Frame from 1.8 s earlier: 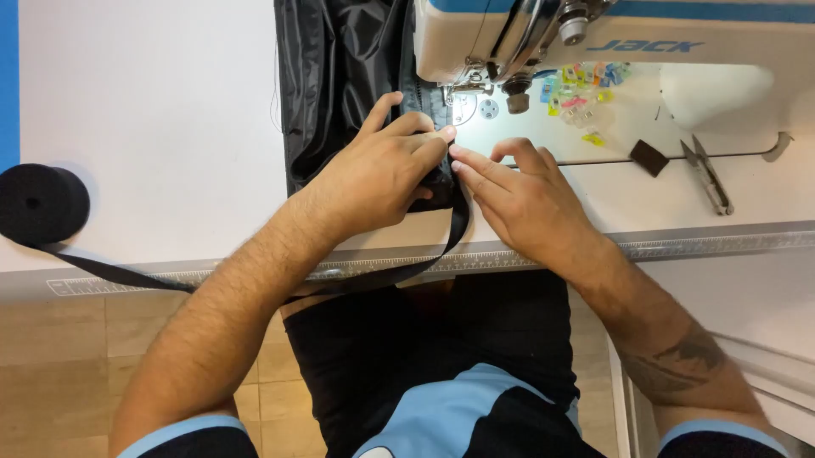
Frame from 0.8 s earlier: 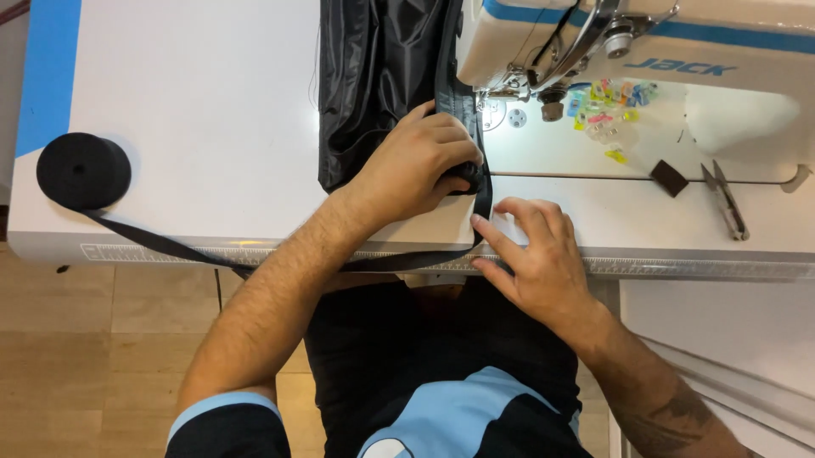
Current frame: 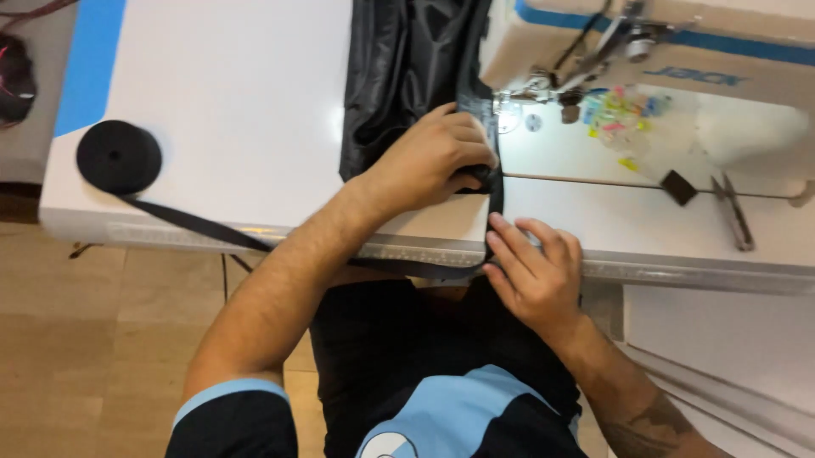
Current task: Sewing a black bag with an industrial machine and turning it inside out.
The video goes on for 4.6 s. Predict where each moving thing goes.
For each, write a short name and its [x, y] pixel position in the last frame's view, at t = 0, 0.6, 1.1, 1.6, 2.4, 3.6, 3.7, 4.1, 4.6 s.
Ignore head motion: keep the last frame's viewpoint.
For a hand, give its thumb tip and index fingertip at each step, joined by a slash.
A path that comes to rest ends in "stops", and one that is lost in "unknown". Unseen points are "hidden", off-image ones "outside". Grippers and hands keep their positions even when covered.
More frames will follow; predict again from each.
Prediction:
black nylon bag: [407, 76] [410, 64] [412, 68] [416, 61] [420, 44] [422, 33] [422, 32] [415, 30] [411, 30]
black binding tape from a roll: [492, 242] [496, 235] [496, 240] [495, 231] [491, 217] [488, 209] [488, 207] [485, 201] [480, 199]
left hand: [478, 194]/[490, 166] [484, 187]/[491, 164] [485, 185]/[494, 163] [481, 183]/[488, 161] [481, 162]/[482, 138] [482, 147]/[478, 124] [484, 144]/[478, 120] [475, 133]/[471, 114] [478, 122]/[473, 103]
right hand: [479, 264]/[485, 234] [487, 265]/[489, 240] [535, 185]/[524, 174] [514, 188]/[498, 173] [511, 172]/[496, 152] [516, 173]/[496, 158] [515, 173]/[496, 155] [514, 167]/[495, 147] [508, 164]/[497, 139]

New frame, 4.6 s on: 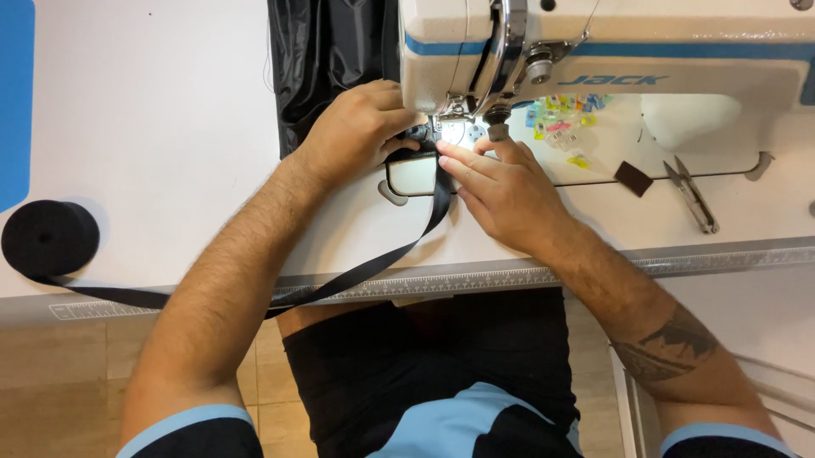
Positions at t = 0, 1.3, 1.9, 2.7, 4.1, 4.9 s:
black nylon bag: [331, 61] [330, 55] [323, 42] [275, 115] stops
black binding tape from a roll: [433, 223] [399, 211] [396, 208] [417, 231] [426, 240] [422, 229]
left hand: [419, 143]/[410, 125] [414, 129]/[425, 102] [419, 129]/[420, 99] [406, 122]/[394, 112] [422, 146]/[395, 114] [438, 150]/[409, 85]
right hand: [456, 183]/[440, 160] [463, 184]/[439, 160] [462, 183]/[439, 154] [432, 216]/[449, 174] [429, 254]/[431, 204] [455, 186]/[446, 158]

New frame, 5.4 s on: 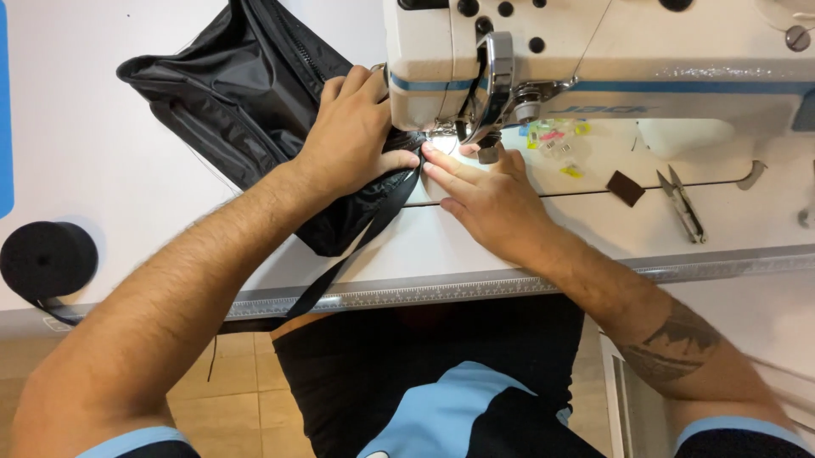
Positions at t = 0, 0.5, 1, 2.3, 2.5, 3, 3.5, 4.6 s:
black nylon bag: [255, 108] [255, 115] [256, 131] [254, 142] [264, 165] [274, 189] [285, 196] [288, 203]
black binding tape from a roll: [382, 219] [365, 231] [376, 244] [404, 259] [434, 266] [439, 278] [439, 277] [433, 271]
left hand: [416, 168]/[405, 106] [411, 161]/[409, 111] [412, 161]/[386, 134] [410, 149]/[385, 126] [414, 148]/[378, 135] [416, 153]/[378, 146] [431, 174]/[393, 129] [424, 169]/[396, 143]
right hand: [446, 199]/[425, 164] [440, 197]/[422, 161] [442, 201]/[428, 167] [446, 198]/[436, 196] [448, 214]/[447, 212] [436, 296]/[432, 291] [441, 317]/[438, 316] [451, 202]/[430, 182]

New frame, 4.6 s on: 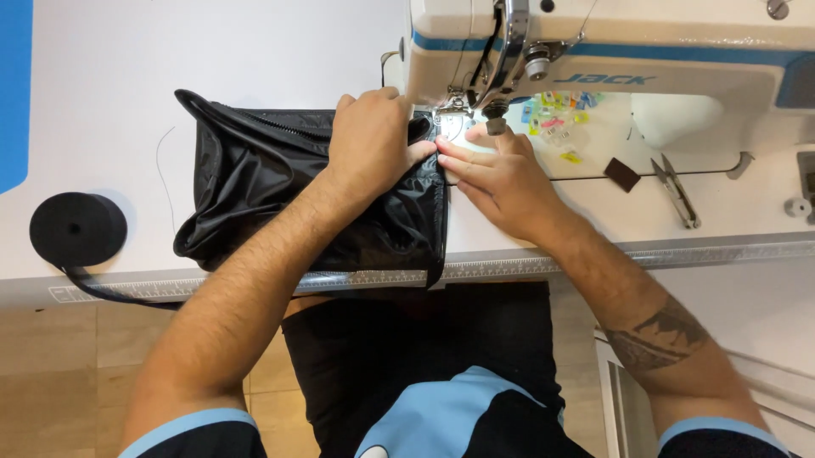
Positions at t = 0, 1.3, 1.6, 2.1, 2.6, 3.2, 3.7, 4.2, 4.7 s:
left hand: [431, 151]/[404, 125] [423, 135]/[394, 129] [423, 135]/[395, 130] [432, 168]/[398, 120] [431, 169]/[393, 122] [431, 167]/[396, 117] [433, 166]/[396, 119] [437, 171]/[402, 109] [442, 173]/[406, 109]
right hand: [457, 181]/[437, 161] [452, 176]/[437, 155] [458, 234]/[451, 223] [459, 189]/[450, 184] [465, 196]/[450, 186] [465, 190]/[444, 172] [470, 193]/[454, 178] [462, 201]/[452, 192] [441, 183]/[448, 186]

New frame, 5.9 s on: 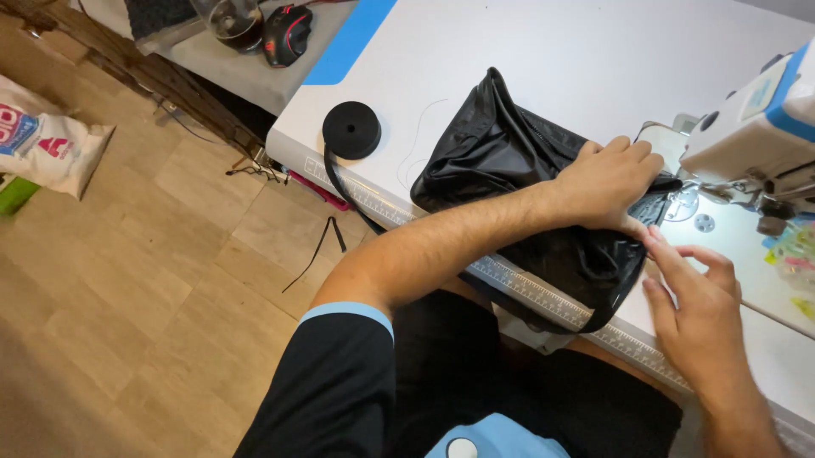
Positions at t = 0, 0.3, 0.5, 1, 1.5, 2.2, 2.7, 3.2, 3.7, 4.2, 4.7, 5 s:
black nylon bag: [528, 172] [521, 172] [526, 171] [529, 177] [533, 172] [530, 168] [527, 165] [536, 168] [580, 168] [559, 172] stops
black binding tape from a roll: [611, 303] [605, 303] [601, 312] [611, 310] [606, 312] [621, 308] [633, 304] [641, 304] [639, 305] [643, 306] [635, 305] [601, 286]
left hand: [650, 242]/[648, 177] [639, 237]/[649, 171] [665, 213]/[642, 173] [660, 224]/[645, 170] [662, 222]/[644, 168] [650, 183]/[631, 169] [656, 179]/[631, 162] [658, 160]/[654, 160] [672, 258]/[669, 223] [628, 274]/[644, 251] [633, 273]/[644, 247] [650, 272]/[647, 240]
right hand: [651, 277]/[650, 233] [640, 280]/[649, 226] [642, 279]/[650, 233] [652, 281]/[670, 230] [648, 282]/[666, 232] [669, 264]/[672, 219] [670, 267]/[671, 239] [671, 275]/[664, 256] [659, 309]/[657, 295] [640, 324]/[640, 311] [675, 263]/[668, 236] [664, 267]/[654, 241]

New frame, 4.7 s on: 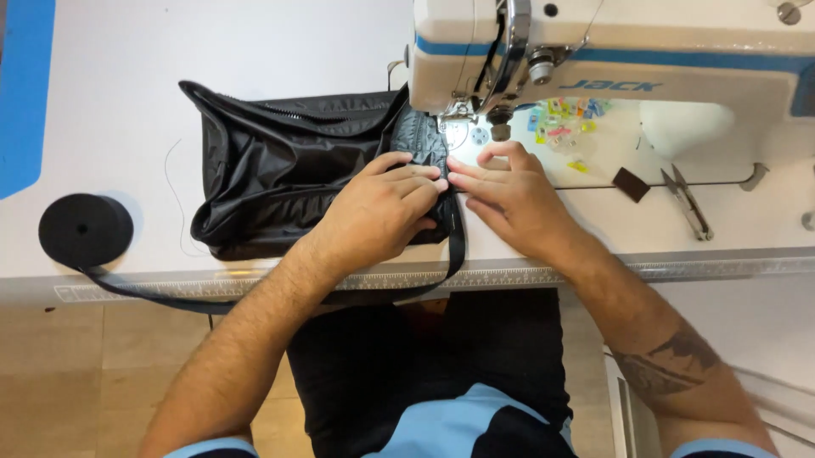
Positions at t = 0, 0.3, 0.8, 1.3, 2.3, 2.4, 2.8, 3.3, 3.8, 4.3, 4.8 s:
black nylon bag: [318, 172] [321, 171] [321, 171] [320, 164] [318, 155] stops
black binding tape from a roll: [456, 252] [425, 249] [416, 253] [403, 254] [405, 248] [405, 246] [402, 244] [449, 252] [455, 239] stops
left hand: [440, 224]/[433, 197] [447, 220]/[428, 193] [443, 223]/[426, 193] [443, 217]/[424, 187] [445, 203]/[425, 170] [445, 203]/[425, 170] [443, 199]/[425, 166] [436, 195]/[425, 181] [437, 196]/[425, 189] stops
right hand: [466, 196]/[447, 176] [463, 201]/[443, 184] [475, 193]/[457, 169] [471, 197]/[449, 168] [466, 187]/[445, 154] [465, 186]/[446, 152] [464, 186]/[446, 154] [457, 244]/[451, 235] [464, 266]/[449, 259] [470, 260]/[456, 260] [468, 188]/[447, 176]

